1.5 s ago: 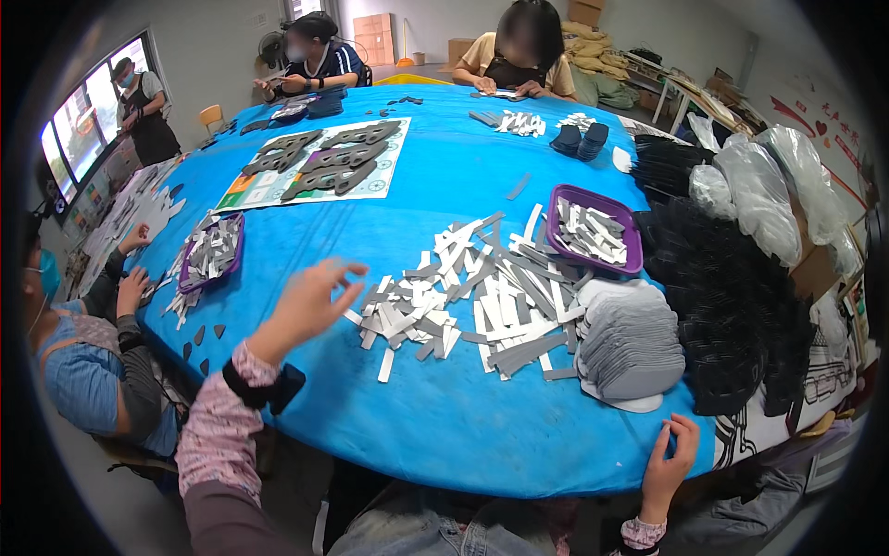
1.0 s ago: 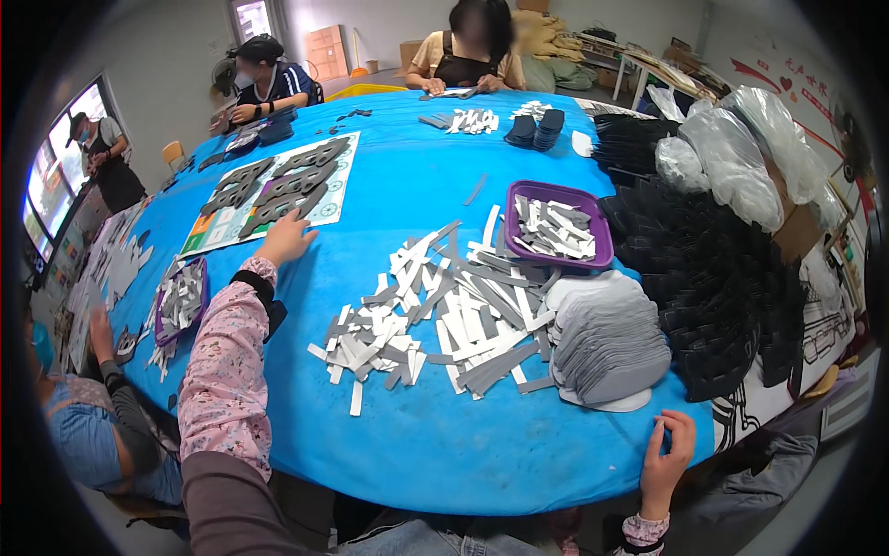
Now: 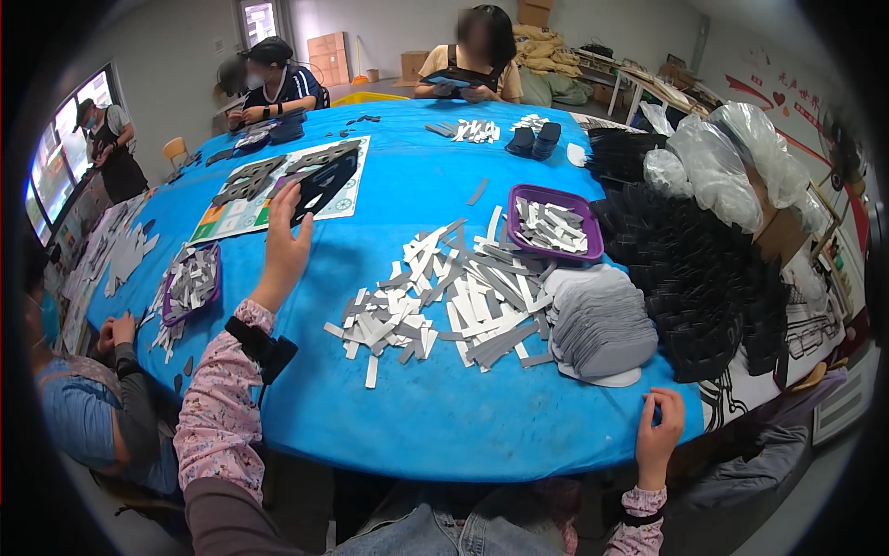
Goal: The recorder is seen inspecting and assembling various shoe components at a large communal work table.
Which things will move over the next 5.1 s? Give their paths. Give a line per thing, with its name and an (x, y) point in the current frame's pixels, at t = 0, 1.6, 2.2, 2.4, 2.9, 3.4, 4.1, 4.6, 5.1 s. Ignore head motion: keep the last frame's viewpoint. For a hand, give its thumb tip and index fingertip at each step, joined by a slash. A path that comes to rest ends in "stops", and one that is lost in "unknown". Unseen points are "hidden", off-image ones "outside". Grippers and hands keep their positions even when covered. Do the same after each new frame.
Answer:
black shoe panel with cutouts: (320, 183) (475, 322) (464, 337) (469, 338) (454, 343) (451, 340) (453, 343) (441, 311) (427, 367)
left hand: (307, 214)/(299, 185) (406, 302)/(427, 288) (399, 306)/(410, 300) (401, 304)/(413, 297) (399, 306)/(416, 309) (397, 298)/(418, 297) (398, 299)/(420, 301) (386, 305)/(411, 308) (389, 301)/(418, 301)
right hand: (650, 399)/(651, 399) (508, 322)/(495, 316) (497, 330)/(485, 326) (508, 324)/(497, 310) (529, 347)/(529, 319) (487, 513)/(478, 504) (601, 362)/(613, 307) (411, 392)/(377, 230) (470, 366)/(434, 332)

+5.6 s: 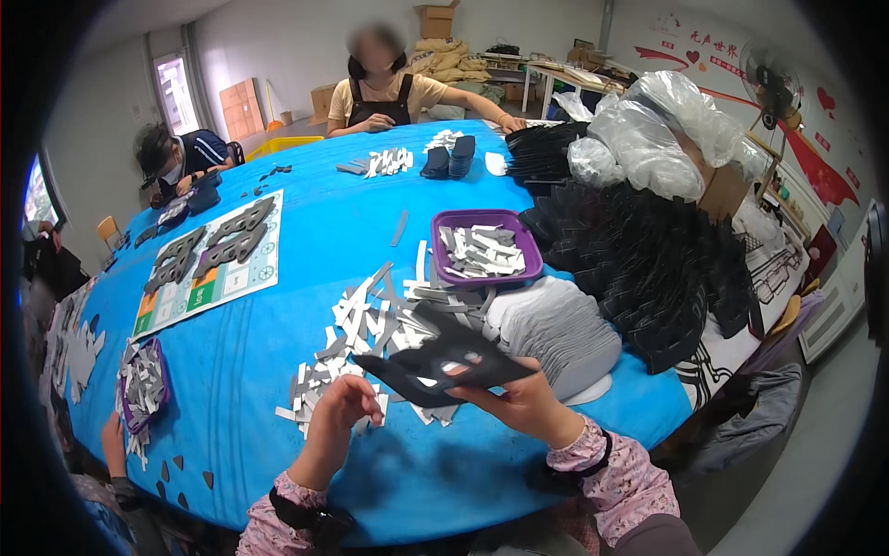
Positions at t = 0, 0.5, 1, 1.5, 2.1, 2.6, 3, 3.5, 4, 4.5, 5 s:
black shoe panel with cutouts: (442, 361) (433, 339) (427, 381) (435, 374) (449, 404) (448, 408) (447, 402) (441, 411) (436, 398) (444, 394) (441, 391)
left hand: (337, 380)/(370, 383) (389, 407)/(401, 392) (357, 406)/(384, 397) (340, 386)/(378, 381) (346, 391)/(381, 394) (347, 389)/(378, 395) (362, 404)/(382, 397) (365, 416)/(390, 411) (376, 410)/(388, 406) (379, 404)/(393, 406) (378, 401)/(391, 402)
right hand: (456, 394)/(449, 373) (451, 388)/(436, 374) (486, 342)/(451, 349) (500, 344)/(463, 356) (513, 344)/(469, 379) (514, 340)/(469, 359) (515, 334)/(468, 348) (493, 357)/(446, 399) (490, 358)/(452, 379) (502, 355)/(460, 371) (502, 355)/(458, 372)

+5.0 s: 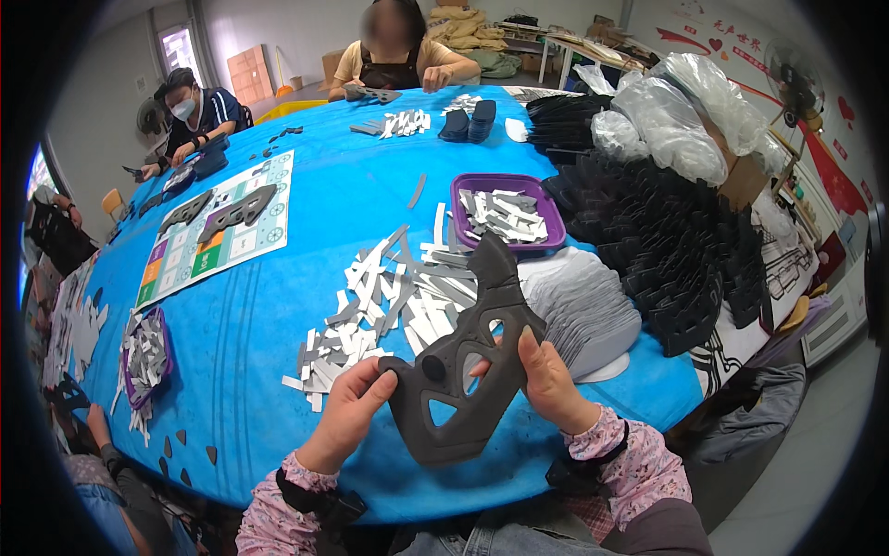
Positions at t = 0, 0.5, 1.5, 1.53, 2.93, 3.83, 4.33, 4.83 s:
black shoe panel with cutouts: (461, 364) (461, 369) (445, 310) (441, 303) (459, 308) (525, 252) (555, 339) (550, 392)
short gray strip: hidden hidden hidden hidden hidden hidden (377, 351) (458, 454)
left hand: (393, 373)/(406, 374) (393, 381)/(404, 368) (367, 367)/(380, 353) (367, 368)/(380, 353) (376, 367)/(366, 337) (374, 373)/(371, 362) (358, 360)/(352, 356) (444, 466)/(441, 448)
right hand: (530, 329)/(479, 344) (539, 338)/(485, 343) (469, 377)/(433, 396) (469, 374)/(433, 393) (502, 349)/(494, 335) (549, 299)/(539, 299) (586, 391)/(580, 378) (586, 429)/(573, 421)

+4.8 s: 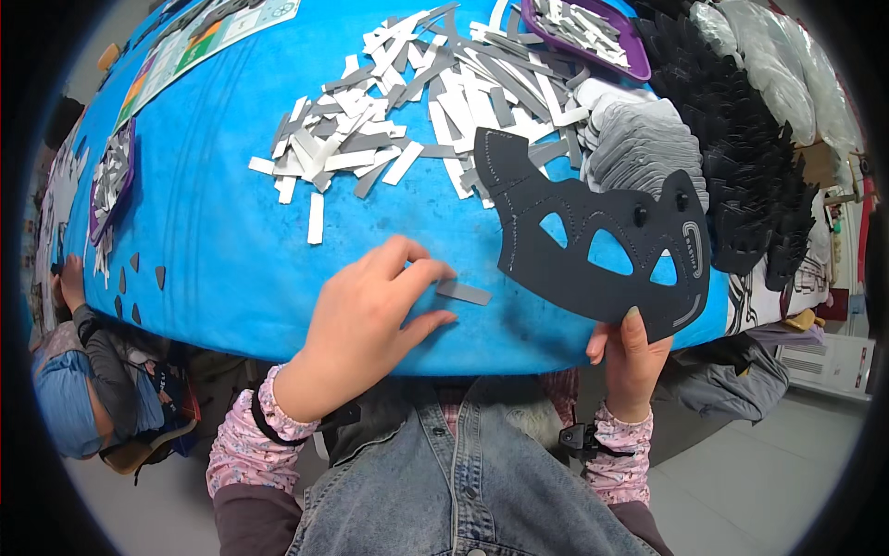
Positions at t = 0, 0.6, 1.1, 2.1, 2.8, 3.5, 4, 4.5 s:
black shoe panel with cutouts: (600, 243) (595, 242) (596, 242) (538, 277) (533, 266) (530, 266) (528, 263) (535, 258)
left hand: (442, 304)/(444, 278) (444, 319)/(446, 300) (436, 314)/(454, 299) (424, 324)/(418, 313) (426, 316)/(412, 307) (427, 318)/(400, 326) (430, 312)/(406, 318) (416, 304)/(410, 289)
right hand: (632, 309)/(615, 292) (630, 304)/(615, 283) (629, 306)/(614, 285) (509, 332)/(523, 320) (510, 312)/(517, 301) (509, 318)/(519, 300) (506, 307)/(513, 296) (517, 309)/(519, 310)

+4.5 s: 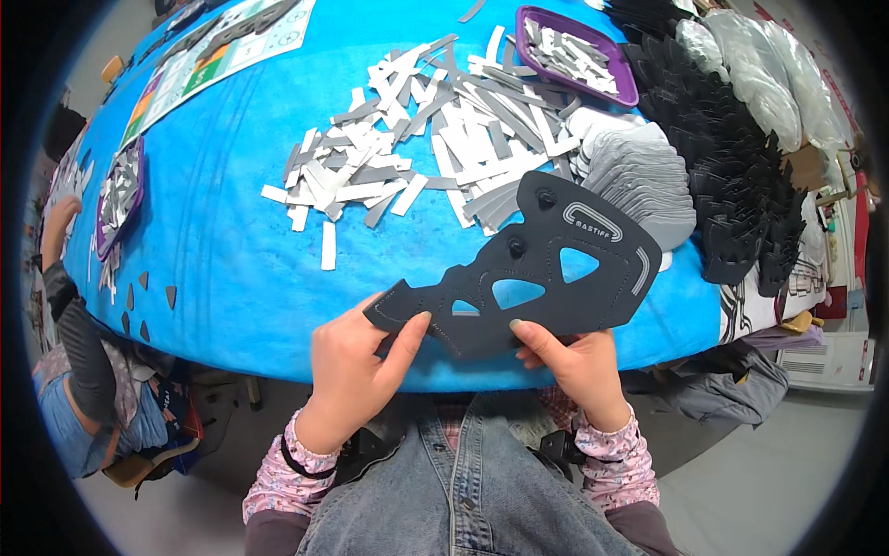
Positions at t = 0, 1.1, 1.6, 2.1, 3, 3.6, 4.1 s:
black shoe panel with cutouts: (533, 278) (642, 233) (630, 243) (632, 240) (631, 237) (484, 318) (455, 330)
long gray strip: hidden (515, 190) (483, 188) (478, 317) (483, 333) (478, 336) (455, 335)
left hand: (424, 323)/(418, 309) (486, 221)/(474, 188) (460, 241)/(441, 261) (462, 314)/(478, 292) (448, 337)/(458, 323) (427, 369)/(421, 344) (399, 360)/(392, 357)
right hand: (517, 326)/(520, 327) (688, 296)/(674, 282) (687, 301)/(670, 286) (688, 299)/(672, 284) (689, 298)/(673, 283) (578, 335)/(579, 311) (550, 354)/(558, 350)

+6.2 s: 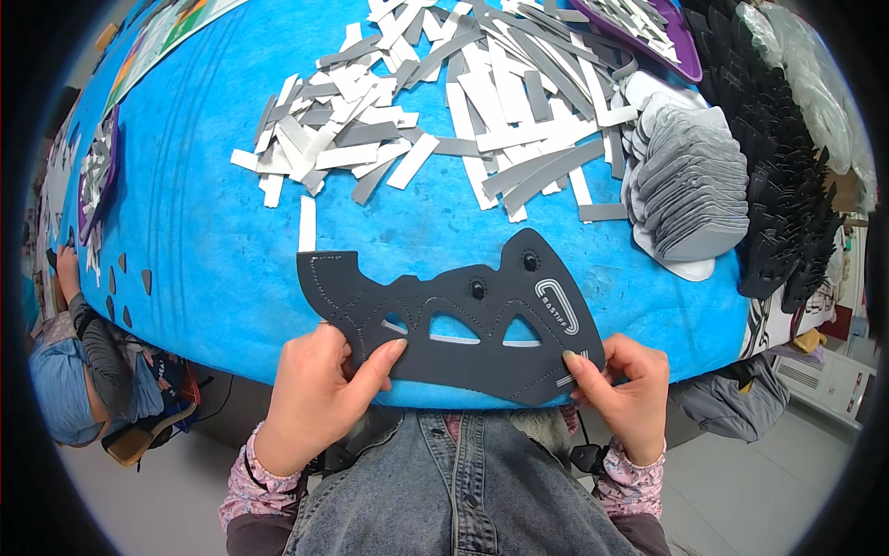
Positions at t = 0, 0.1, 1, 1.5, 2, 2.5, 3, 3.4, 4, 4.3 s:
black shoe panel with cutouts: (461, 322) (461, 323) (464, 322) (463, 322) (457, 318) (462, 316) (475, 322) (487, 358) stops
left hand: (397, 348)/(360, 361) (397, 347)/(357, 363) (395, 350)/(350, 369) (400, 349)/(351, 364) (433, 419)/(401, 410) (464, 437)/(436, 410) (472, 444)/(487, 403) (473, 413)/(479, 355) (495, 437)/(496, 385) (493, 415)/(497, 382)
right hand: (569, 356)/(581, 370) (569, 356)/(581, 370) (567, 356)/(583, 370) (565, 355)/(585, 370) (567, 355)/(583, 366) (567, 354)/(584, 367) (577, 398)/(585, 374) (628, 419)/(609, 380) (531, 418)/(548, 379) (531, 406)/(538, 370)

